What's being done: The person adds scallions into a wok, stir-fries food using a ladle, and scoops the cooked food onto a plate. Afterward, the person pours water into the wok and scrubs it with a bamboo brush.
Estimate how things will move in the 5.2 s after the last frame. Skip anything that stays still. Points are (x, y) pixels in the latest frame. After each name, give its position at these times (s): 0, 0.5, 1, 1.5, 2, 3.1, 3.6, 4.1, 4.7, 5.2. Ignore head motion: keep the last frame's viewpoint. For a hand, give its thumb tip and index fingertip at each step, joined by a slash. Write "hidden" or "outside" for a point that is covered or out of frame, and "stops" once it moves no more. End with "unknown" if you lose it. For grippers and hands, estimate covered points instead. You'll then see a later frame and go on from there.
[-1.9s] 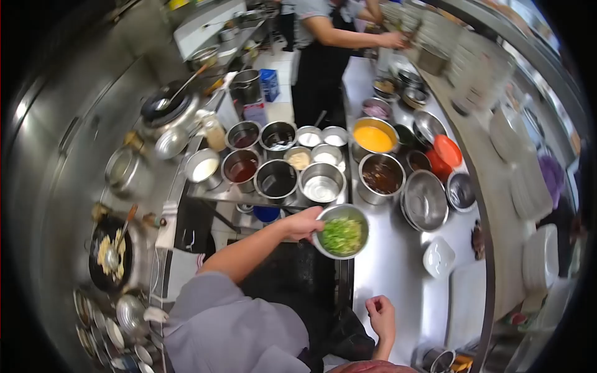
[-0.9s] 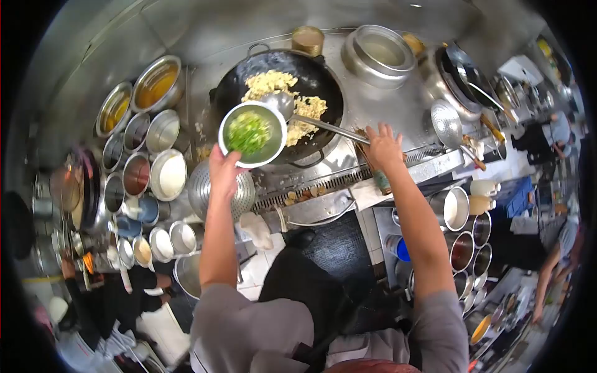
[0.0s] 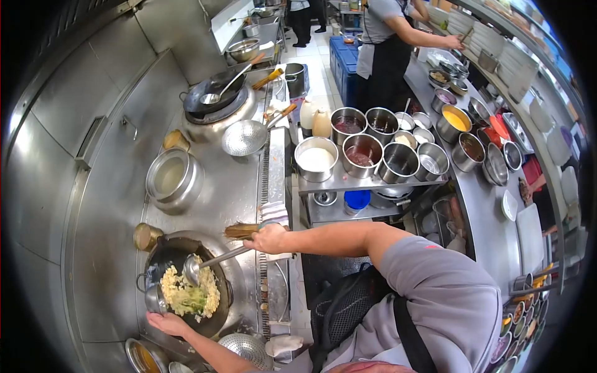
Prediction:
small steel bowl: (155, 299) (127, 295) (154, 294) (187, 221) (447, 216) (517, 191) (517, 191) hidden hidden hidden
steel ladle with wooden handle: (222, 258) (226, 260) (221, 266) (224, 264) (224, 264) (224, 264) (224, 264) (224, 264) (224, 264) (213, 269)
folded white cloth: (284, 345) (284, 345) (284, 345) (284, 345) (284, 345) (284, 345) (284, 345) (284, 345) (275, 341) (252, 326)
left hand: (159, 316)/(153, 313) (134, 312)/(133, 311) (158, 312)/(152, 311) (176, 240)/(164, 235) (445, 218)/(443, 214) (489, 220)/(488, 216) (483, 217)/(475, 215) (339, 307)/(320, 313) (284, 338)/(278, 343) (238, 329)/(243, 319)
right hand: (258, 246)/(251, 243) (268, 248)/(259, 245) (264, 258)/(254, 253) (309, 218)/(297, 196) (465, 224)/(460, 220) (515, 201)/(510, 205) (510, 205)/(512, 200) (426, 215)/(416, 210) (254, 291)/(242, 287) (239, 280)/(240, 268)

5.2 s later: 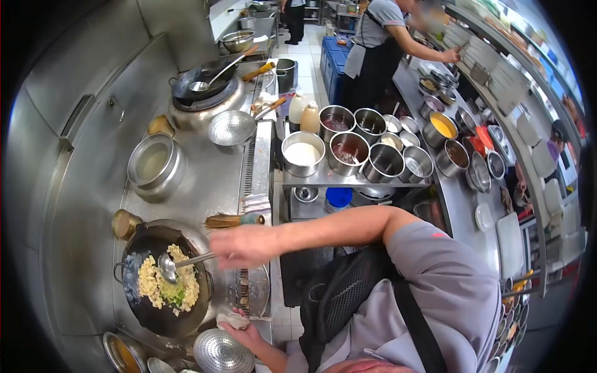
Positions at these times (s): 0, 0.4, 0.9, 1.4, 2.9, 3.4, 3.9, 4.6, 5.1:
steel ladle with wooden handle: (194, 260) (201, 258) (199, 261) (199, 256) (172, 263) (183, 271) (197, 222) (172, 261) (198, 274)
folded white cloth: (232, 321) (212, 296) stops
left hand: (219, 324)/(223, 313) (199, 304)/(206, 290) (197, 297)/(202, 290) (200, 295)/(204, 288) (203, 290)/(202, 289) (205, 291)/(205, 289) stops
right hand: (226, 270)/(227, 257) (241, 271)/(226, 261) (237, 274)/(225, 264) (223, 251)/(212, 242) (195, 261)/(183, 255) (204, 258)/(188, 261) (206, 212)/(189, 215) (189, 271)/(186, 265) (222, 259)/(204, 264)

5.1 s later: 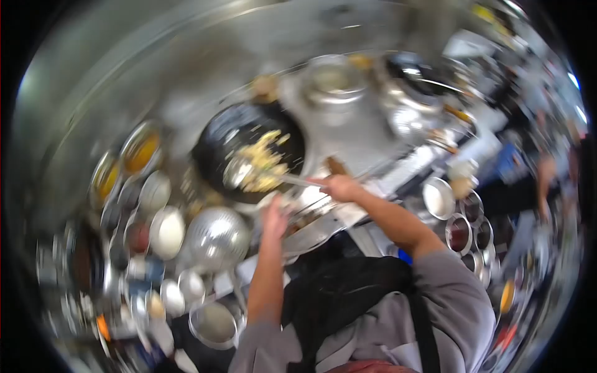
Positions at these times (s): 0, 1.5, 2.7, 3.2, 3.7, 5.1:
steel ladle with wooden handle: (285, 178) (297, 173) stops
folded white cloth: (277, 201) (255, 267) (254, 272) (240, 261) hidden (257, 253)
left hand: (278, 196)/(280, 197) (258, 270)/(246, 259) (257, 272)/(248, 268) (261, 273)/(249, 270) (263, 272)/(251, 270) (267, 259)/(249, 256)
right hand: (323, 193)/(307, 180) (383, 272)/(383, 271) (423, 301)/(422, 280) outside outside (411, 218)/(404, 194)

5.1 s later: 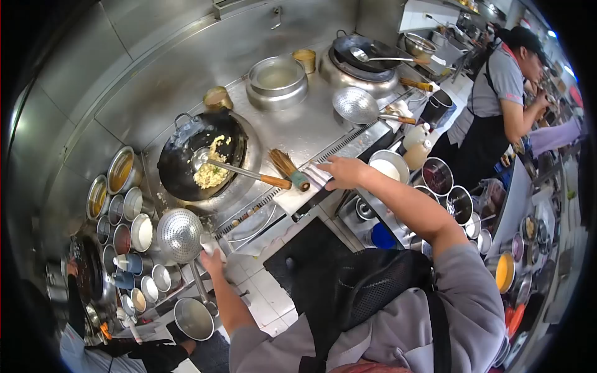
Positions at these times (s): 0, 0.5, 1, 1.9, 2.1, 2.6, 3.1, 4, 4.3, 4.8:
steel ladle with wooden handle: (238, 171) (238, 171) (231, 168) (217, 164) (228, 168) (231, 171) (229, 158) (237, 170) (238, 143) (217, 168)
black wok with loop handles: (202, 156) (202, 156) (202, 156) (202, 156) (202, 156) (202, 156) (199, 155) (185, 167) (188, 160) (203, 149)
folded white cloth: (211, 244) (207, 248) (214, 245) (215, 227) (218, 206) (225, 196) (221, 191) (210, 232) (219, 198) (226, 195)
left hand: (219, 249)/(206, 248) (208, 248)/(203, 244) (219, 252)/(210, 247) (200, 228)/(212, 216) (203, 207)/(216, 199) (218, 189)/(225, 188) (216, 186)/(218, 184) (199, 234)/(208, 224) (204, 199)/(215, 193) (217, 187)/(226, 187)
right hand: (328, 190)/(319, 168) (269, 193)/(257, 174) (267, 199)/(252, 182) (229, 190)/(209, 167) (257, 189)/(243, 170) (256, 179)/(250, 166) (252, 156)/(250, 152) (260, 182)/(253, 172) (247, 159)/(245, 150) (242, 169)/(235, 164)

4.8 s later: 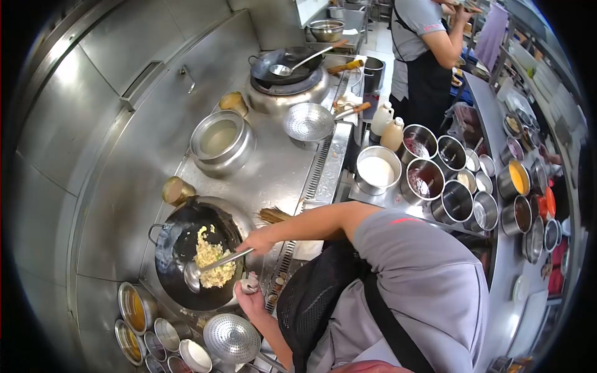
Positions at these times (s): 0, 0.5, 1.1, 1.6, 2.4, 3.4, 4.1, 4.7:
steel ladle with wooden handle: (222, 261) (232, 230) (215, 236) (203, 253) (269, 256) (239, 262) (171, 262) (164, 304)
black wok with loop handles: (199, 256) (200, 257) (193, 266) (192, 271) (222, 287) (219, 282) (191, 271) (190, 268)
folded white cloth: (249, 283) (249, 283) (246, 284) (245, 286) (267, 297) (286, 303) (242, 290) (243, 290)
left hand: (236, 282)/(244, 276) (236, 281)/(242, 275) (238, 281)/(240, 276) (237, 281)/(240, 278) (260, 295)/(263, 293) (280, 301)/(277, 299) (236, 284)/(237, 284) (240, 286)/(240, 285)
right hand: (251, 254)/(240, 253) (266, 211)/(248, 215) (240, 248)/(237, 236) (228, 256)/(224, 244) (296, 236)/(277, 236) (279, 249)/(260, 245) (132, 233)/(149, 238) (165, 309)/(170, 304)

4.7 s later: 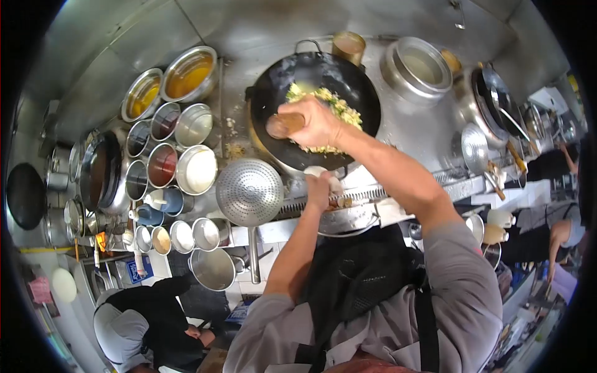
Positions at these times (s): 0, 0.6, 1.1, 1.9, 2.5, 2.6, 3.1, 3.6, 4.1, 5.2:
steel ladle with wooden handle: (291, 121) (370, 96) (361, 76) (349, 121) (356, 167) (353, 171) (350, 140) (400, 182) (402, 203) (398, 164)
black wok with loop handles: (314, 112) (316, 110) (312, 110) (326, 112) (318, 115) (317, 117) (309, 116) (327, 141) (340, 189) (324, 118)
folded white cloth: (325, 179) (328, 179) (328, 183) (327, 182) (326, 180) (325, 180) (327, 177) (340, 199) (357, 260) (335, 180)
left hand: (328, 174)/(327, 172) (333, 173)/(331, 172) (329, 173)/(327, 170) (329, 172)/(328, 175) (329, 172)/(330, 171) (329, 172)/(331, 172) (331, 169)/(329, 168) (338, 195)/(339, 192) (358, 245)/(354, 237) (336, 169)/(337, 172)
right hand: (283, 127)/(298, 129) (380, 71)/(384, 89) (375, 39)/(377, 58) (348, 99)/(349, 113) (380, 190)/(366, 172) (376, 194)/(365, 176) (379, 164)/(364, 141) (439, 220)/(434, 199) (436, 229)/(427, 210) (420, 200)/(410, 184)

